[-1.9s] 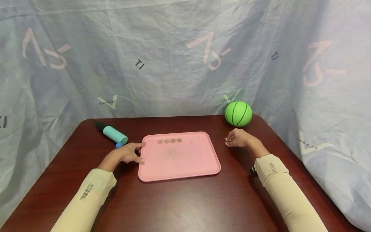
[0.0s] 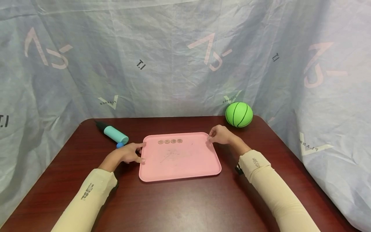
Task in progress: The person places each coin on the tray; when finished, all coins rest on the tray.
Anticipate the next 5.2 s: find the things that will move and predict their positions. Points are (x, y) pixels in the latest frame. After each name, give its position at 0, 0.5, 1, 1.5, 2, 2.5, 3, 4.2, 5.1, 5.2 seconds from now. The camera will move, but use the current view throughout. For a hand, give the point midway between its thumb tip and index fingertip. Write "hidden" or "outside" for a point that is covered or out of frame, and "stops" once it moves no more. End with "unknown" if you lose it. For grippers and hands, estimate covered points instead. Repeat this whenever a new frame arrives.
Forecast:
small coin: (209, 139) (192, 142) (187, 141) stops
right hand: (211, 140) (196, 143) (189, 142) (188, 142) (192, 140) (209, 134) (228, 138) stops

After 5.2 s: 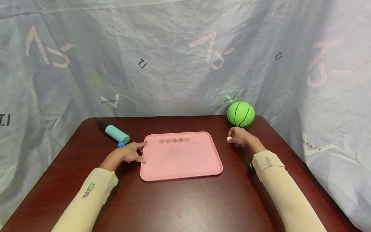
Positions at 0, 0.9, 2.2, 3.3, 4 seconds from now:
small coin: (230, 139) (226, 141) (212, 139) (183, 148) (167, 147)
right hand: (231, 140) (230, 142) (214, 140) (184, 149) (170, 148)

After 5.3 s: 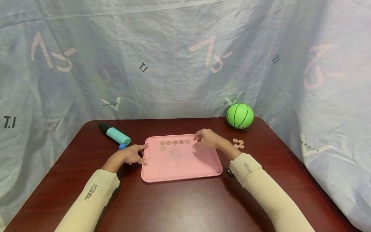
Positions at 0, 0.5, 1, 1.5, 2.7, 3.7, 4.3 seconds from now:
small coin: (236, 146) (236, 146) (236, 146) (234, 146) (227, 146) (217, 142) (198, 147)
right hand: (197, 143) (228, 145) (238, 147) (237, 147) (229, 147) (218, 144) (200, 148)

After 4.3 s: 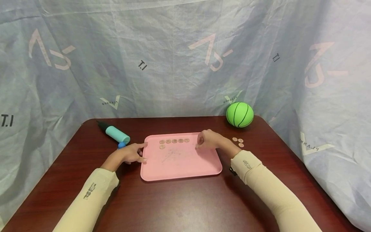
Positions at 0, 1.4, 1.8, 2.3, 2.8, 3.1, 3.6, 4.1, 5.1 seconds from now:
small coin: (197, 146) (169, 148) stops
small coin: (235, 139) (235, 139) (235, 139) (235, 139) (235, 139) (235, 139) (235, 139) (235, 138) (224, 140)
right hand: (200, 147) (172, 149) (171, 148) (175, 146) (201, 137) (222, 137) (236, 138) (236, 140) (228, 141)

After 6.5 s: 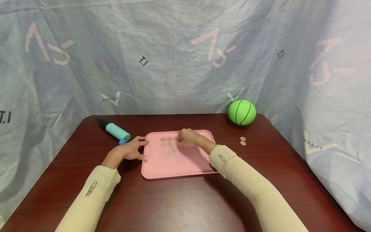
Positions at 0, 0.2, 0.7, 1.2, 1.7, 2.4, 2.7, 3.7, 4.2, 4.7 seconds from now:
small coin: (243, 143) (243, 143) (243, 143) hidden hidden (243, 143) (243, 143) (229, 144) (205, 146) (194, 146)
right hand: (180, 144) (179, 144) (183, 142) (208, 139) (237, 142) (246, 145) (246, 145) (232, 145) (208, 145) (197, 146)

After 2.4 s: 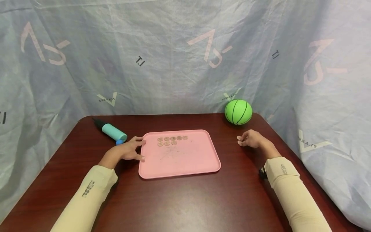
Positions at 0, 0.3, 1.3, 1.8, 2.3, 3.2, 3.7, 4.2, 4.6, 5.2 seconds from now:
small coin: (239, 142) (239, 142) (226, 143) (202, 145) (191, 145) (181, 144) stops
right hand: (242, 144) (242, 144) (228, 144) (205, 144) (194, 145) (183, 144) (210, 136) (241, 137) (243, 138) (246, 143)

